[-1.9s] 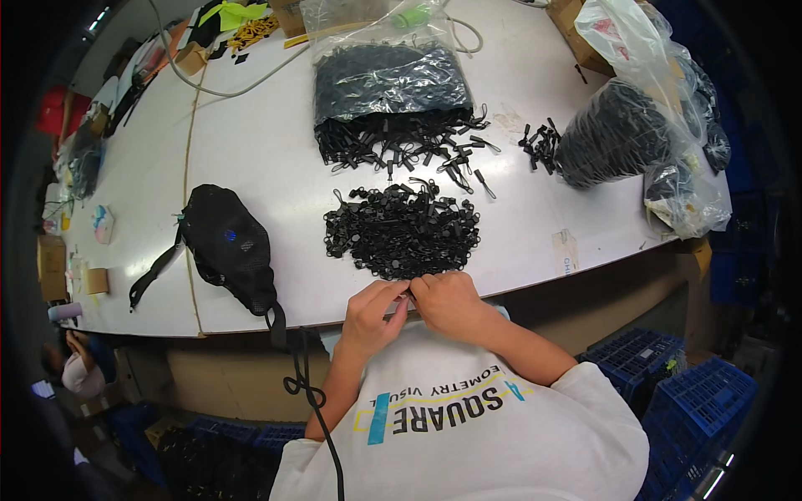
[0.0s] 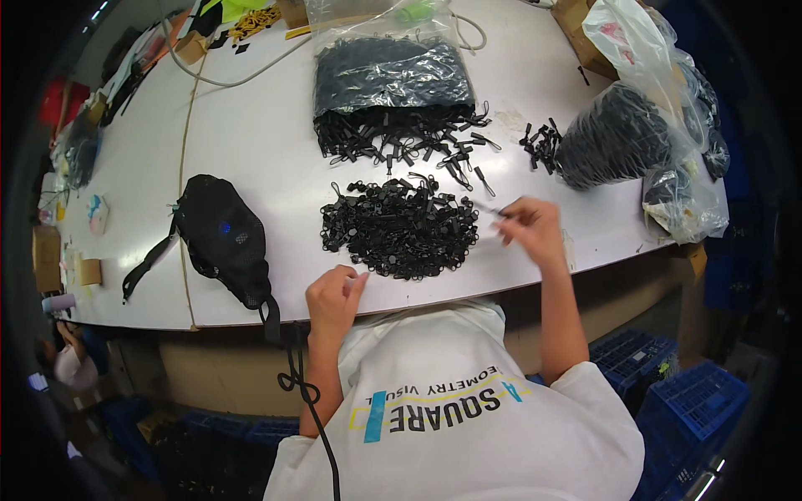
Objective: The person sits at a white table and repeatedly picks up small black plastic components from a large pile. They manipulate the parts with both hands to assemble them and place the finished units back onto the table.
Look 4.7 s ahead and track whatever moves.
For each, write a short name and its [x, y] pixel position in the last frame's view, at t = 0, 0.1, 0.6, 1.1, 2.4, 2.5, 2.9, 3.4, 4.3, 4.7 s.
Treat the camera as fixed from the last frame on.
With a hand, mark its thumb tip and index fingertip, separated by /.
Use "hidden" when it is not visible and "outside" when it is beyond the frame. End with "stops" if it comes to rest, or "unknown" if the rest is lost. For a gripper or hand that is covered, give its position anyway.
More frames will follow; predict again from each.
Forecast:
black zipper pull with cord loop: [494, 212] [531, 185] hidden hidden hidden hidden hidden hidden hidden hidden
black zipper pull with cord loop: hidden hidden hidden [424, 204] [444, 272] [428, 277] [411, 276] [393, 272] [407, 296] [418, 289]
left hand: [369, 279]/[357, 283] [359, 271]/[344, 271] [366, 266]/[352, 262] [363, 264]/[350, 259] [348, 265]/[341, 262] [349, 266]/[341, 261] [346, 262]/[341, 259] [380, 285]/[380, 277] [401, 293]/[408, 306] [405, 273]/[412, 274]
right hand: [494, 224]/[495, 219] [536, 179]/[550, 170] [377, 214]/[376, 207] [418, 177]/[416, 190] [441, 272]/[446, 273] [428, 279]/[431, 276] [411, 282]/[412, 275] [407, 280]/[403, 271] [408, 306]/[413, 297] [413, 300]/[425, 294]

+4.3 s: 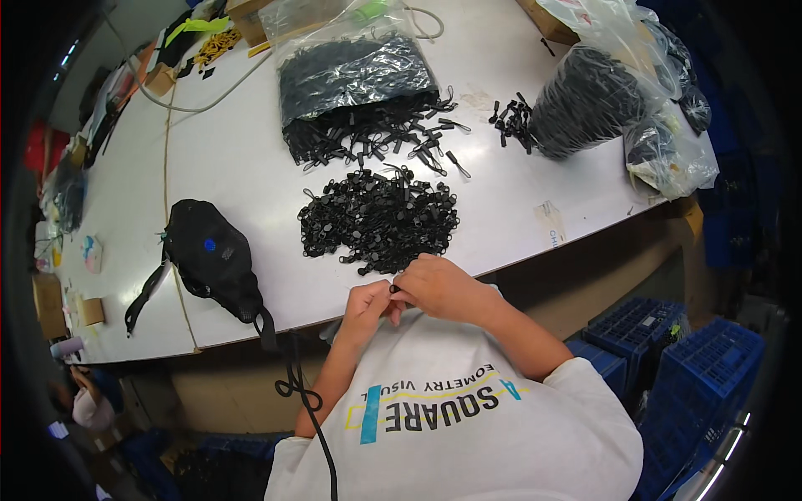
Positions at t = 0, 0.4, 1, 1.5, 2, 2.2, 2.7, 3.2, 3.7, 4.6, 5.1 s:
black zipper pull with cord loop: [395, 289] [404, 284] [399, 278] [398, 272] [407, 276] [401, 279] [435, 249] [495, 111] stops
black zipper pull with cord loop: hidden hidden hidden hidden hidden hidden hidden hidden [421, 166] [395, 155] [395, 220]
left hand: [389, 288]/[399, 300] [391, 267]/[398, 268] [386, 279]/[392, 269] [389, 273]/[387, 264] [392, 266]/[386, 266] [400, 279]/[392, 279] [370, 276]/[361, 277] [366, 276]/[346, 263] [361, 273]/[352, 265] [349, 267]/[343, 265] [361, 250]/[355, 247]
right hand: [398, 299]/[402, 290] [402, 293]/[413, 286] [402, 286]/[410, 282] [401, 281]/[412, 278] [399, 287]/[412, 290] [403, 286]/[416, 285] [429, 254]/[443, 244] [394, 172]/[403, 162] [424, 139]/[416, 147] [387, 168]/[390, 163] [401, 223]/[384, 214]

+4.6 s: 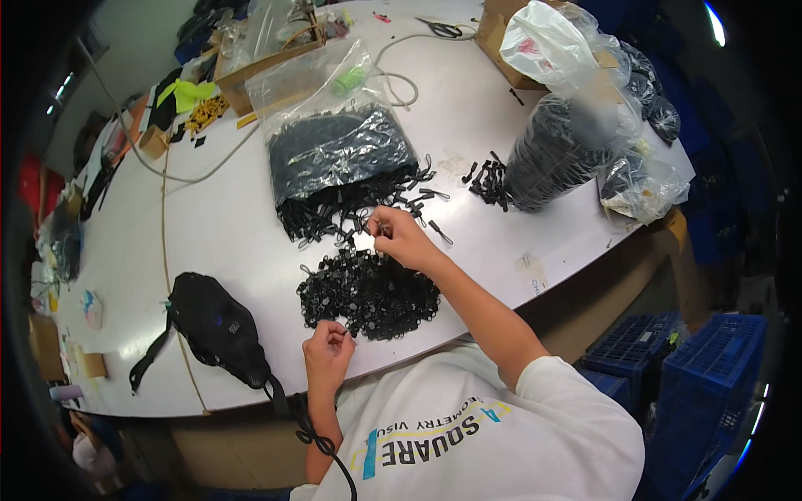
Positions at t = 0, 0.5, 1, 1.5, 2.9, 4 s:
black zipper pull with cord loop: [381, 229] [386, 291] [377, 310] [370, 312] [371, 332] [386, 323]
left hand: [347, 334]/[342, 332] [357, 318]/[352, 316] [358, 305]/[355, 308] [363, 312]/[359, 318] [363, 333]/[365, 323] [379, 319]/[378, 308]
right hand: [375, 242]/[377, 237] [392, 293]/[376, 286] [382, 310]/[391, 308] [380, 322]/[379, 316] [376, 336]/[384, 332] [388, 323]/[392, 319]

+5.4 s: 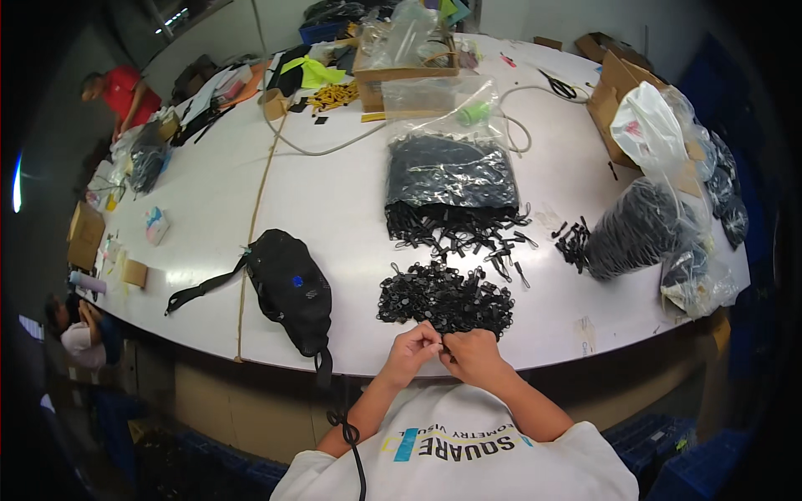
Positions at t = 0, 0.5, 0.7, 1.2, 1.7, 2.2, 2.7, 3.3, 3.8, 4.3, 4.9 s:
black zipper pull with cord loop: [442, 346] [447, 330] [449, 335] [469, 352] [567, 264] stops
black zipper pull with cord loop: hidden hidden hidden hidden hidden [478, 320] [453, 335] [436, 343] [439, 347] [446, 351] [444, 351]
small black zipper slider: hidden hidden hidden hidden hidden [400, 331] [419, 335] [432, 340] [436, 344] stops
left hand: [438, 347]/[436, 342] [433, 322]/[437, 320] [439, 330]/[439, 329] [427, 347]/[421, 349] [414, 333]/[396, 320] [402, 331]/[395, 326] [414, 333]/[412, 331] [431, 339]/[427, 342] [434, 344]/[431, 358] [438, 338]/[441, 337] [434, 345]/[437, 345]
right hand: [442, 353]/[451, 349] [439, 338]/[451, 340] [444, 344]/[455, 343] [460, 351]/[470, 351] [543, 286]/[548, 281] [477, 325]/[481, 324] [452, 338]/[459, 335] [440, 350]/[445, 348] [436, 355]/[448, 351] [439, 360]/[450, 355] [440, 363]/[446, 359]

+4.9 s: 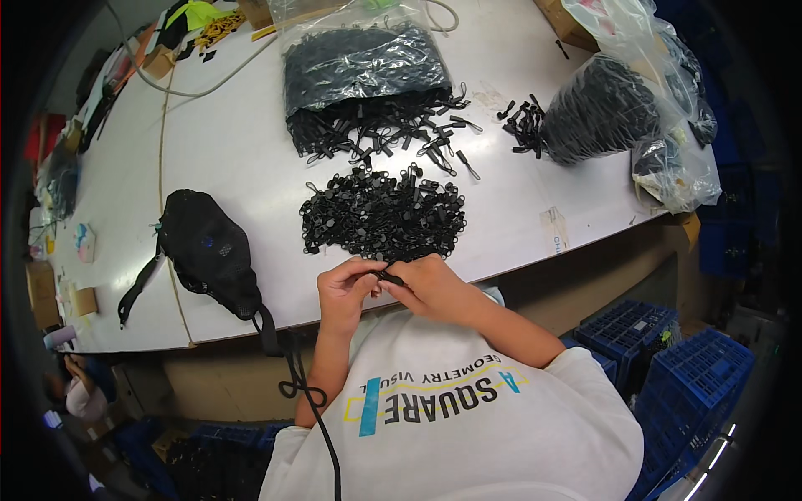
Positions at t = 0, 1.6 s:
right hand: [388, 291]/[394, 285] [396, 278]/[411, 278]

